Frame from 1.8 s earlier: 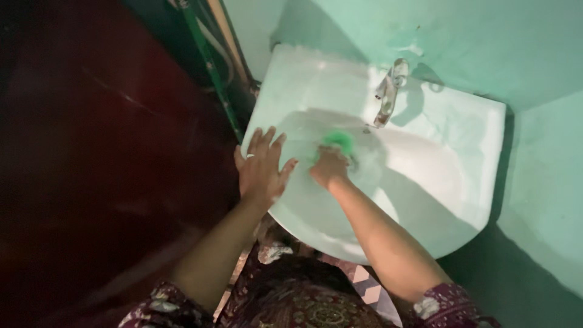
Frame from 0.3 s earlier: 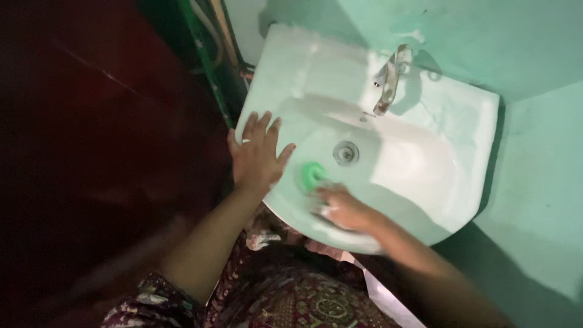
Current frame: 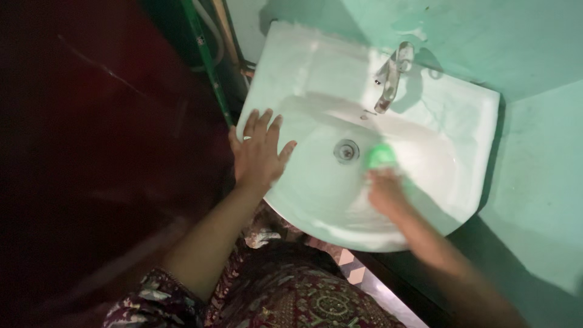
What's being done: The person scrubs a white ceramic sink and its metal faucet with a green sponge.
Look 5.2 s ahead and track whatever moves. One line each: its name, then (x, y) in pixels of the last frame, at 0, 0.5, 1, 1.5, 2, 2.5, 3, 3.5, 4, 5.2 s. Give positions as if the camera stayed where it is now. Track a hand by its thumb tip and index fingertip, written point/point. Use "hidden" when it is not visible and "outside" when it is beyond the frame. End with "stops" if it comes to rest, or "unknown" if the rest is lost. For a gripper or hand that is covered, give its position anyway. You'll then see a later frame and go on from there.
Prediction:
green sponge: (381, 160) (399, 165) (306, 179) (397, 174) (391, 166) (355, 180) (334, 179) (395, 172) (367, 170) (293, 150)
left hand: (293, 144)/(277, 116) (292, 143)/(278, 117) (293, 142)/(278, 118) (291, 142)/(278, 117) (288, 143)/(278, 117) (286, 139)/(277, 113) (281, 138)/(274, 116) (280, 136)/(273, 111) (278, 139)/(272, 119) (281, 141)/(277, 121)
right hand: (373, 188)/(369, 169) (391, 190)/(384, 176) (299, 200)/(304, 196) (385, 200)/(384, 183) (375, 194)/(372, 176) (343, 206)/(339, 185) (333, 200)/(324, 175) (387, 191)/(378, 170) (347, 202)/(346, 179) (296, 181)/(299, 160)

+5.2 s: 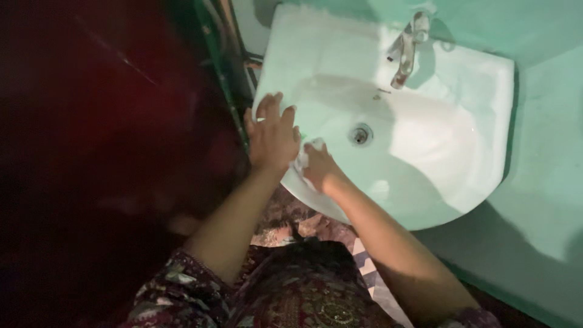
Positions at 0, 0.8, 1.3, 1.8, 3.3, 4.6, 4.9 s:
green sponge: (304, 141) (415, 156) (343, 181) (309, 145) (316, 128) (477, 115) (399, 159)
left hand: (296, 130)/(291, 109) (293, 126)/(287, 104) (293, 124)/(287, 102) (292, 124)/(285, 104) (299, 116)/(283, 95) (280, 116)/(284, 100) (280, 116)/(283, 98)
right hand: (309, 172)/(311, 151) (395, 177)/(398, 169) (350, 193)/(342, 176) (298, 176)/(308, 150) (313, 152)/(310, 134) (446, 135)/(461, 122) (381, 178)/(391, 160)

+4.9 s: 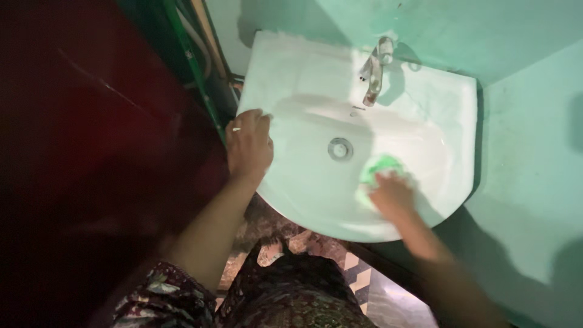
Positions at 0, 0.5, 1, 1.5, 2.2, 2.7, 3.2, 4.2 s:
green sponge: (383, 171) (364, 192) (452, 106) (430, 103) (404, 86) (405, 86) (405, 79) (391, 97)
left hand: (266, 133)/(268, 116) (266, 133)/(269, 116) (263, 124)/(262, 107) (269, 123)/(252, 94) (268, 119)/(248, 89) stops
right hand: (367, 190)/(377, 173) (355, 207)/(363, 189) (433, 133)/(454, 110) (426, 124)/(439, 101) (398, 109)/(412, 85) (394, 112)/(407, 96) (394, 113)/(406, 95) (377, 117)/(392, 97)

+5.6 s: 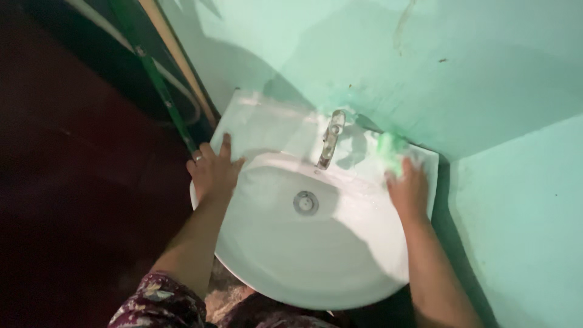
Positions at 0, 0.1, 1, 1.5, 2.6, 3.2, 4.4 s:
green sponge: (393, 151) (388, 146) (372, 149) (345, 152) (412, 155) (415, 187) (307, 195)
right hand: (384, 175)/(396, 161) (376, 168)/(391, 154) (356, 169)/(374, 154) (339, 173)/(354, 154) (401, 176)/(417, 159) (398, 212)/(417, 194) (328, 205)/(320, 187)

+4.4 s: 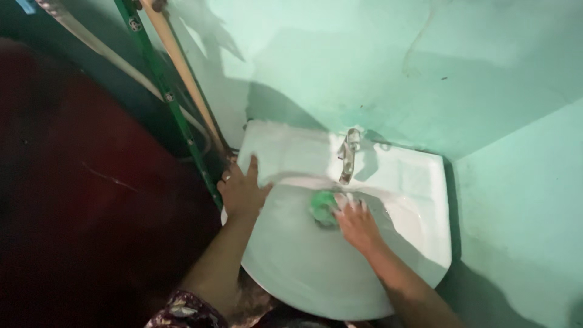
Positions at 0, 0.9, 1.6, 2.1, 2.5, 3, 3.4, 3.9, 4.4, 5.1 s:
green sponge: (326, 207) (332, 246) (295, 142) (284, 137) (265, 150) (281, 156) (298, 141) (285, 132) (297, 145) (297, 133)
left hand: (271, 185)/(252, 155) (271, 179)/(248, 152) (272, 177)/(248, 152) (272, 179)/(241, 156) (270, 182)/(240, 150) (274, 178)/(242, 144) (276, 182)/(248, 148) stops
right hand: (347, 215)/(338, 198) (336, 267)/(332, 249) (288, 159)/(299, 146) (279, 161)/(272, 144) (268, 179)/(258, 163) (295, 180)/(293, 167) (288, 182)/(285, 175) (281, 168)/(268, 155) (297, 175)/(297, 151) (289, 168)/(284, 145)

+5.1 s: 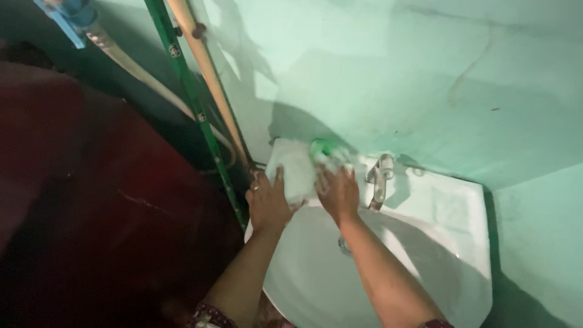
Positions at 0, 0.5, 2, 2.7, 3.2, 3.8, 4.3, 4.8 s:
green sponge: (326, 154) (292, 150) (366, 193) (449, 186) (440, 194) (469, 201) (409, 272) (420, 252)
left hand: (303, 201)/(277, 167) (295, 200)/(277, 165) (302, 202)/(271, 174) (300, 202)/(270, 172) (301, 202)/(272, 172) (301, 201)/(271, 171) (298, 233)/(293, 201) (334, 290)/(328, 273)
right hand: (317, 188)/(312, 165) (296, 179)/(290, 159) (369, 225)/(360, 208) (424, 206)/(432, 180) (411, 211)/(420, 188) (451, 229)/(455, 203) (402, 299)/(392, 278) (409, 285)/(403, 265)

